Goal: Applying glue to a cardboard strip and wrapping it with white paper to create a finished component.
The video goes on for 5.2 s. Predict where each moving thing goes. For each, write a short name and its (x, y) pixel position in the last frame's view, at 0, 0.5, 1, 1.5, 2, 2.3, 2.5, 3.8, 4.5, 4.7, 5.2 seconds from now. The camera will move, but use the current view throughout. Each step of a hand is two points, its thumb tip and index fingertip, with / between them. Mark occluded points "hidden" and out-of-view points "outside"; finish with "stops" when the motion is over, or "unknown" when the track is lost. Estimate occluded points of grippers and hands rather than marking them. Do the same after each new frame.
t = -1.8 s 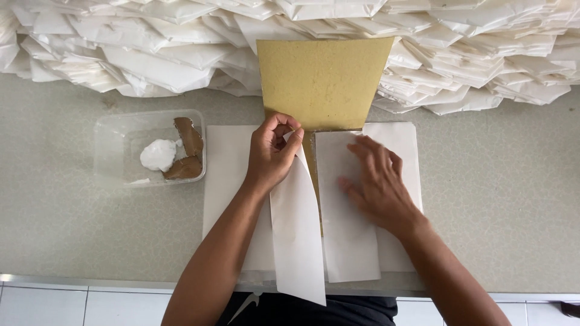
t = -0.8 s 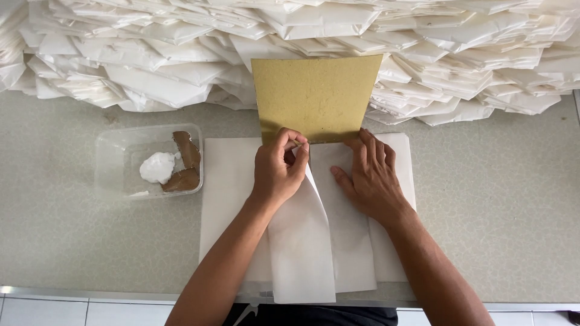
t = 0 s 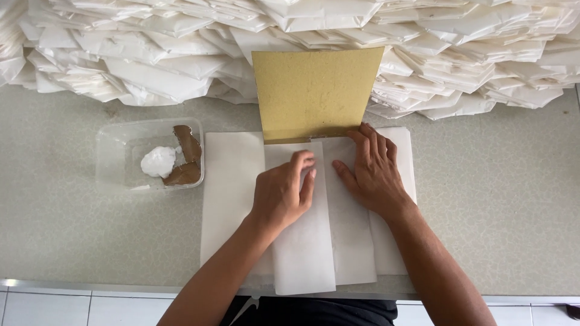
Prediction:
yellow hinged cardboard template: (314, 102) (314, 102) (314, 102) (314, 102) (314, 102) (314, 102) (314, 102) (316, 122) (314, 172) stops
folded white paper sheet: (322, 216) (321, 215) (319, 213) (319, 213) (319, 213) (319, 213) (319, 213) (319, 213) (317, 259) stops
left hand: (313, 173)/(311, 159) (315, 188)/(319, 171) (314, 194)/(319, 173) (329, 294)/(330, 282) (308, 204)/(313, 188) (306, 179)/(316, 165) (304, 176)/(308, 165) (237, 129)/(252, 151) (301, 161)/(296, 145) stops
right hand: (335, 162)/(350, 139) (335, 162)/(349, 137) (334, 161)/(351, 133) (339, 161)/(353, 130) (335, 162)/(352, 134) (335, 161)/(351, 134) (336, 161)/(352, 134) (356, 150)/(367, 118) (353, 152)/(357, 140) (349, 150)/(365, 135) (358, 150)/(371, 138)

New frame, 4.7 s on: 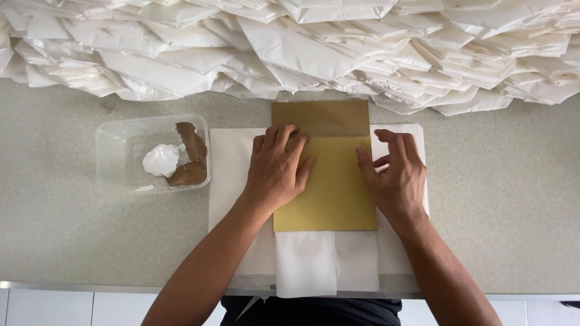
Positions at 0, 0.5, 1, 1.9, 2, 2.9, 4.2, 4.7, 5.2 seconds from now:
yellow hinged cardboard template: (324, 169) (322, 166) (326, 168) (318, 201) (342, 220) (336, 244) (336, 247) (329, 261) (324, 262)
folded white paper sheet: (326, 261) (325, 261) (323, 265) (425, 280) (481, 213) (358, 150) (339, 151) (326, 164) (324, 160)
left hand: (311, 160)/(305, 141) (309, 157)/(303, 139) (291, 136)/(275, 114) (241, 128)/(281, 138) (254, 135)/(288, 145) (297, 176)/(283, 178) (284, 140)/(284, 147) (257, 118)/(258, 127) (301, 160)/(286, 161)
right hand: (360, 149)/(377, 133) (369, 148)/(383, 135) (378, 150)/(397, 136) (339, 139)/(327, 123) (319, 147)/(314, 148) (278, 279)/(292, 262) (271, 288)/(296, 257) (270, 310)/(286, 277) (297, 226)/(302, 210)

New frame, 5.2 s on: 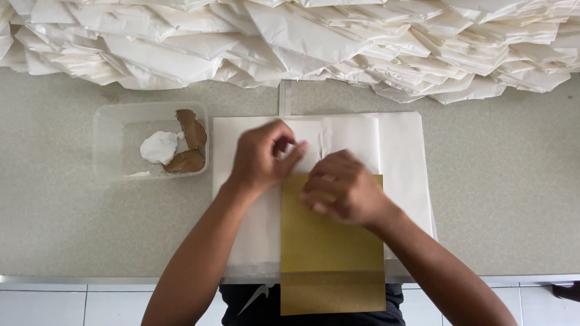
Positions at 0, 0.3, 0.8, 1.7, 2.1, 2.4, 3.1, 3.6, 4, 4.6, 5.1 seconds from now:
yellow hinged cardboard template: (332, 245) (333, 241) (320, 223) stops
folded white paper sheet: (330, 145) (332, 144) (318, 129) stops
left hand: (307, 145)/(292, 147) (337, 186)/(325, 165) (313, 180)/(304, 128) (339, 197)/(363, 166) (338, 195)/(364, 160) (336, 196)/(364, 162) (332, 196)/(365, 163) (340, 193)/(361, 157) (347, 174)/(358, 150) (357, 139)/(358, 110) (369, 175)/(358, 153)
right hand: (304, 209)/(308, 196) (341, 173)/(345, 154) (401, 117)/(371, 132) (366, 144)/(385, 145) (363, 146)/(380, 149) (365, 140)/(383, 150) (369, 103)/(387, 122) (382, 88)/(387, 120) (386, 85)/(390, 119) (394, 85)/(386, 117) (389, 86)/(386, 116)

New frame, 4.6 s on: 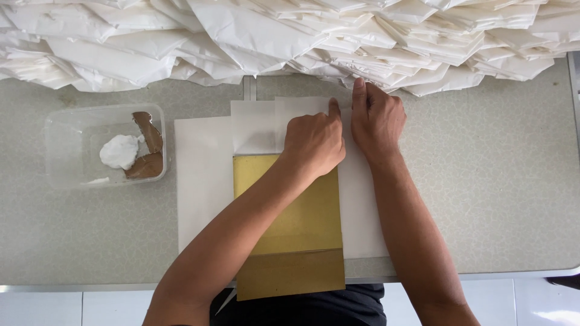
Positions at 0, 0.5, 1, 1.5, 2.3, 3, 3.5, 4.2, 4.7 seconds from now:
left hand: (328, 136)/(329, 105) (338, 174)/(328, 152) (330, 137)/(330, 111) (318, 143)/(317, 116) (255, 141)/(260, 108) (305, 179)/(279, 189) (306, 165)/(277, 200) (338, 209)/(343, 143) (321, 178)/(318, 137)
right hand: (363, 78)/(358, 112) (358, 79)/(358, 111) (359, 79)/(357, 109) (356, 80)/(358, 107) (316, 119)/(323, 131) (288, 179)/(303, 164) (289, 190)/(300, 169) (291, 176)/(274, 147) (304, 140)/(293, 123)

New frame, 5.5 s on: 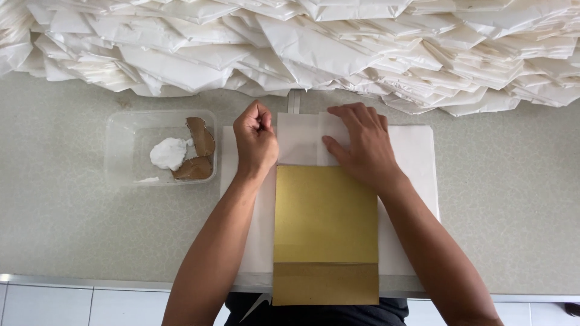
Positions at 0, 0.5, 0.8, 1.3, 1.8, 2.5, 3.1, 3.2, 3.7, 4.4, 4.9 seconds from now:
yellow hinged cardboard template: (326, 234) (326, 234) (326, 234) (326, 234) (326, 234) (326, 234) (323, 216) (323, 216) (323, 215) (319, 219) (320, 219)
folded white paper sheet: (323, 139) (324, 141) (323, 143) (325, 142) (321, 143) (322, 159) (314, 131) (314, 130) (312, 134) (316, 130) (331, 128)
left hand: (266, 132)/(270, 130) (262, 126)/(270, 123) (264, 125)/(271, 122) (271, 120)/(272, 117) (273, 118)/(271, 112) (274, 114)/(270, 111) (341, 192)/(333, 187) (342, 191)/(333, 185) (341, 184)/(331, 183) (291, 147)/(287, 144) (293, 149)/(291, 141)
right hand: (330, 138)/(332, 113) (320, 122)/(321, 117) (322, 123)/(323, 117) (313, 119)/(321, 118) (312, 144)/(317, 127) (321, 163)/(305, 136) (322, 134)/(310, 106) (319, 137)/(311, 110) (303, 145)/(312, 123) (325, 153)/(319, 125) (350, 131)/(356, 101)

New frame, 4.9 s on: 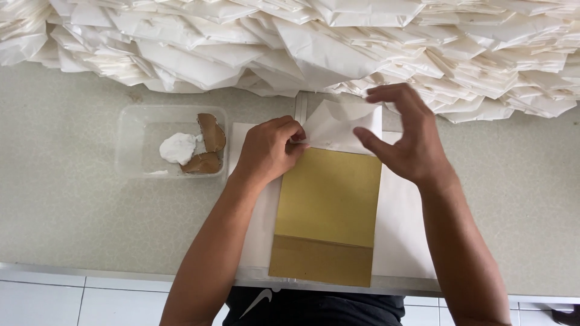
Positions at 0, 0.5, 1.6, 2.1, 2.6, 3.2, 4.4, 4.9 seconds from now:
yellow hinged cardboard template: (326, 216) (328, 210) (341, 206) stops
left hand: (301, 148)/(300, 140) (300, 144)/(296, 137) (317, 141)/(322, 137) (311, 141)/(311, 138) (325, 139)/(326, 131) (322, 146)/(321, 134) (327, 159)/(328, 162) (336, 157)/(336, 162)
right hand: (359, 131)/(366, 102) (365, 149)/(380, 138) (369, 143)/(370, 140) (369, 144)/(370, 140) (370, 144)/(370, 140) (370, 144)/(371, 141) (372, 148)/(370, 147) (372, 145)/(371, 146)

